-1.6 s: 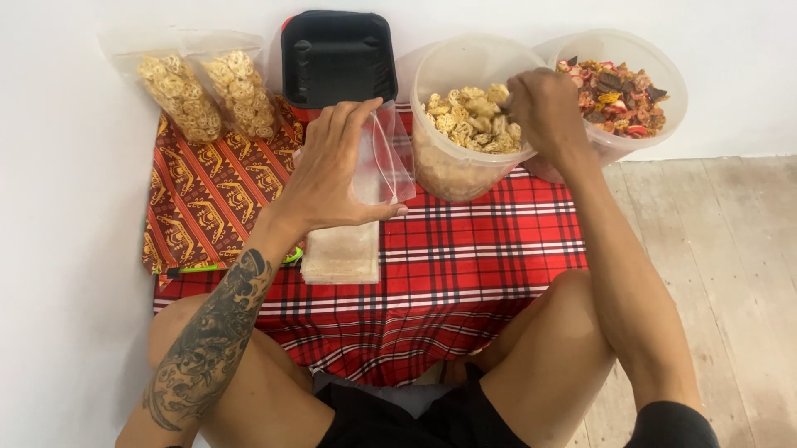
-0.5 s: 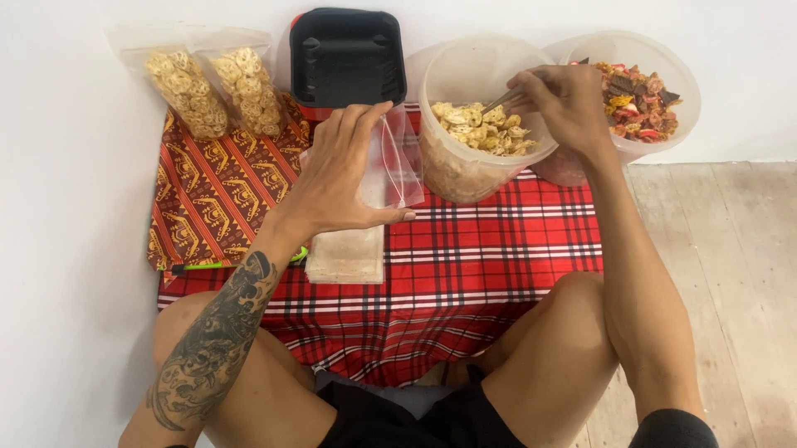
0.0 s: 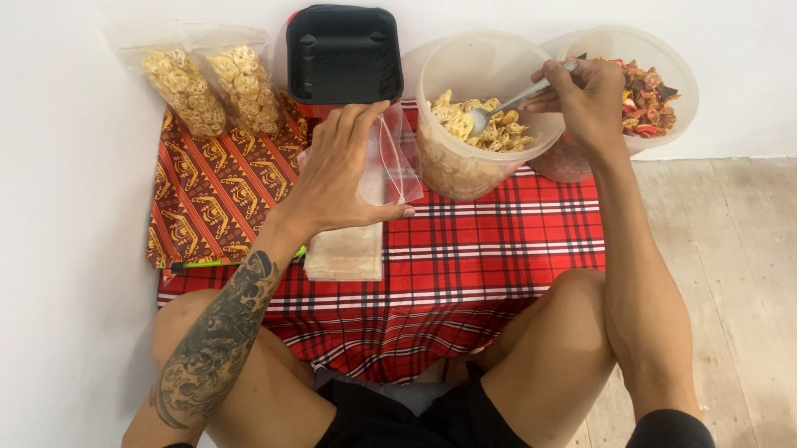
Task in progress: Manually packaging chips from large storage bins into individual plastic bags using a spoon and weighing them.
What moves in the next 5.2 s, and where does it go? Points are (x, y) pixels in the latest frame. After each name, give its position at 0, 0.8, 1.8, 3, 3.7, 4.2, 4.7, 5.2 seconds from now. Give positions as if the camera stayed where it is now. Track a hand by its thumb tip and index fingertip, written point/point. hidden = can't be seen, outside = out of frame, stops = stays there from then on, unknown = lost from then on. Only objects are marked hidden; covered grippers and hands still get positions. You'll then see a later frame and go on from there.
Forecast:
metal spoon: (518, 97) (525, 90) (414, 134) (499, 113) (487, 112) (505, 102) (495, 95) (522, 68)
left hand: (413, 209)/(385, 102) (422, 200)/(387, 103) (429, 199)/(393, 98) (419, 188)/(385, 98) (418, 189)/(385, 103) (420, 192)/(388, 104) (432, 195)/(396, 108) (426, 181)/(386, 98)
right hand: (548, 64)/(536, 78) (567, 54)/(555, 63) (416, 147)/(412, 150) (512, 74)/(504, 93) (494, 82)/(490, 100) (539, 66)/(524, 82) (541, 47)/(524, 68) (562, 22)/(548, 39)

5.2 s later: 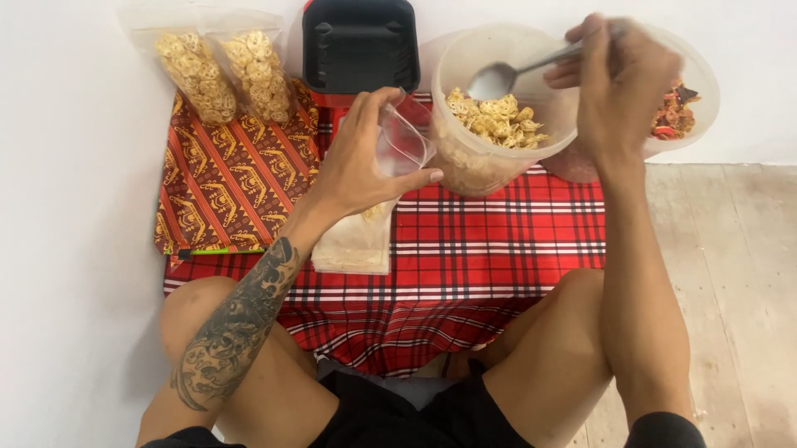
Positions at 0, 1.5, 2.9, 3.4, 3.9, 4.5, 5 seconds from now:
metal spoon: (540, 63) (490, 89) (527, 95) (514, 99) (525, 103) (514, 91) (532, 62)
left hand: (438, 176)/(400, 91) (441, 184)/(412, 96) (435, 184)/(404, 92) (434, 185)/(406, 94) (437, 187)/(409, 97) (447, 190)/(414, 108) (435, 170)/(392, 86)
right hand: (584, 18)/(568, 35) (534, 42)/(515, 62) (564, 63)/(548, 77) (543, 65)/(531, 80) (568, 67)/(553, 81) (559, 52)/(543, 65) (586, 19)/(569, 39)

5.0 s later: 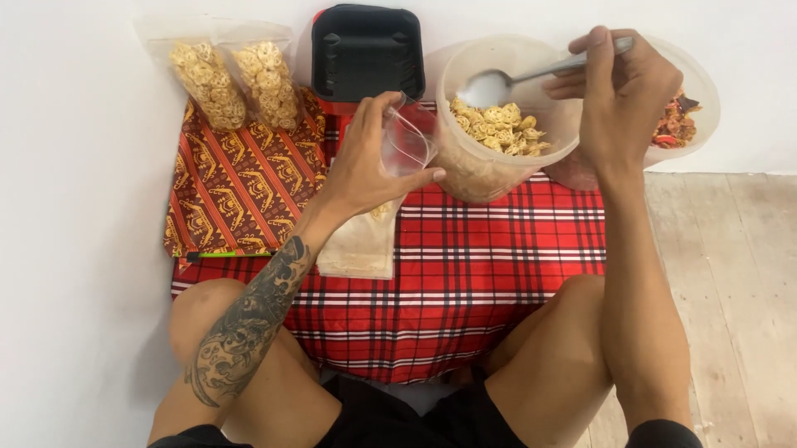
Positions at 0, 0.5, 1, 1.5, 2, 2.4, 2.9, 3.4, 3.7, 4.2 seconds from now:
metal spoon: (538, 72) (498, 116) (494, 115) (482, 115) (505, 113) (480, 124) (513, 111) (521, 93) (517, 100) (525, 92)
right hand: (591, 32)/(574, 50) (509, 89)/(501, 104) (505, 87)/(499, 98) (486, 96)/(482, 100) (529, 76)/(518, 96) (482, 104)/(479, 109) (545, 74)/(532, 94) (558, 62)/(542, 77) (556, 69)/(541, 82) (574, 50)/(554, 67)

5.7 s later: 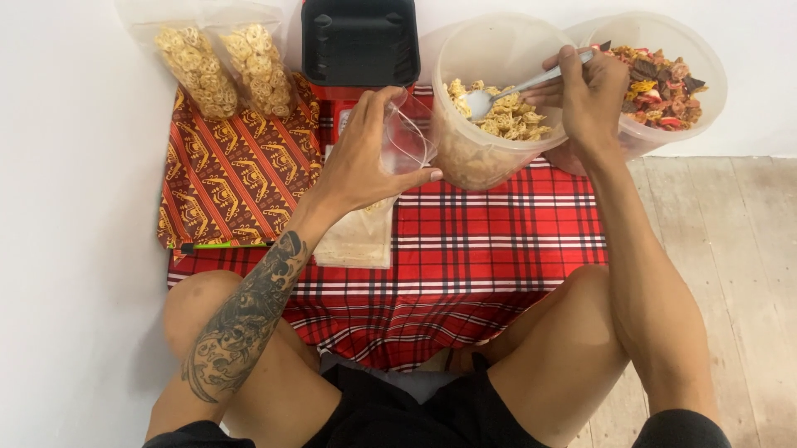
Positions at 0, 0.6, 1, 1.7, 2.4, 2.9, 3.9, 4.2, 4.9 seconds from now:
clear zip-top plastic bag: (403, 144) (406, 148) (406, 147) (406, 142) (395, 129) (419, 96) (438, 77) (436, 82) (438, 84)
metal spoon: (523, 86) (538, 69) (444, 107) (535, 86) (538, 74) stops
left hand: (440, 176)/(403, 89) (443, 177)/(408, 90) (445, 170)/(406, 81) (444, 173)/(406, 83) (438, 146)/(378, 58) (373, 81)/(372, 55) (410, 130)/(410, 109) (410, 127)/(410, 124) (407, 129)/(406, 127)
right hand: (562, 49)/(545, 69) (593, 25)/(573, 43) (455, 81)/(450, 79) (552, 50)/(566, 39) (476, 125)/(462, 92) (454, 100)/(454, 89) (434, 128)/(436, 114) (421, 138)/(425, 123) (424, 140)/(426, 123)

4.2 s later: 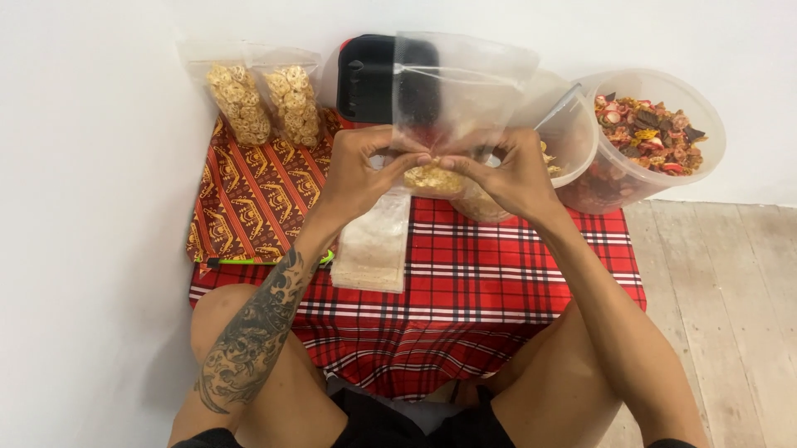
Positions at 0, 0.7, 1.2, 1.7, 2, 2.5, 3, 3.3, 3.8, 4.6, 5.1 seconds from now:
clear zip-top plastic bag: (455, 117) (457, 119) (452, 110) (444, 94) (450, 97) (446, 112) (450, 116) (451, 108) (452, 120) (447, 119) (452, 133)
left hand: (429, 157)/(429, 153) (426, 158)/(425, 156) (420, 150)/(416, 153) (448, 168)/(433, 146) (434, 153)/(419, 126) (432, 164)/(427, 151) (432, 165)/(429, 158) (429, 154)/(425, 156) stops
right hand: (438, 166)/(443, 153) (441, 169)/(444, 153) (446, 146)/(467, 119) (439, 171)/(443, 131) (459, 165)/(447, 139) (453, 165)/(456, 154) (448, 169)/(453, 157) (447, 171)/(452, 155) (442, 177)/(450, 164) (439, 170)/(447, 161) (450, 170)/(452, 154)

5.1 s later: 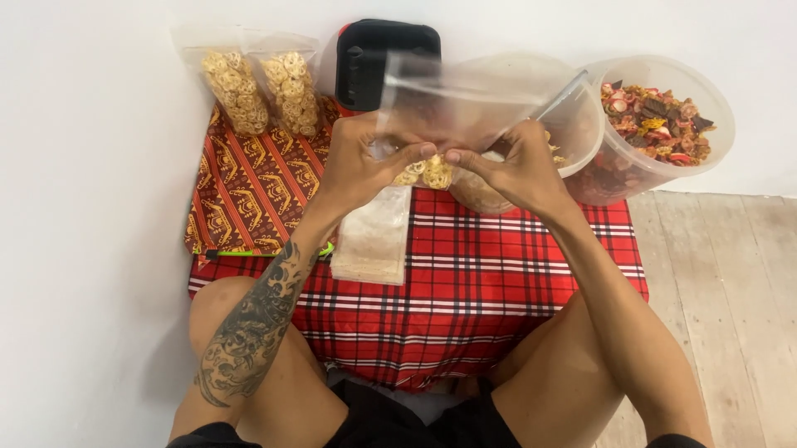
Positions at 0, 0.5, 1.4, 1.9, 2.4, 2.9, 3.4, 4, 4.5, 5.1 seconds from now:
clear zip-top plastic bag: (453, 124) (450, 101) (456, 102) (450, 106) (454, 98) (454, 106) (451, 138) (452, 118) (464, 130) (467, 115)
left hand: (432, 146)/(427, 151) (427, 138)/(418, 137) (427, 139)/(418, 138) (428, 143)/(420, 144) (428, 144)/(422, 145) (428, 148)/(424, 147) (437, 158)/(434, 160) (438, 158)/(434, 159) (439, 158)/(437, 158) (430, 152)/(428, 151)
right hand: (452, 163)/(453, 145) (446, 133)/(469, 121) (444, 152)/(437, 137) (444, 157)/(451, 143) (446, 157)/(451, 142) (449, 162)/(453, 145) (447, 171)/(443, 152) (446, 179)/(449, 157) (440, 173)/(445, 164) (445, 162)/(449, 150)

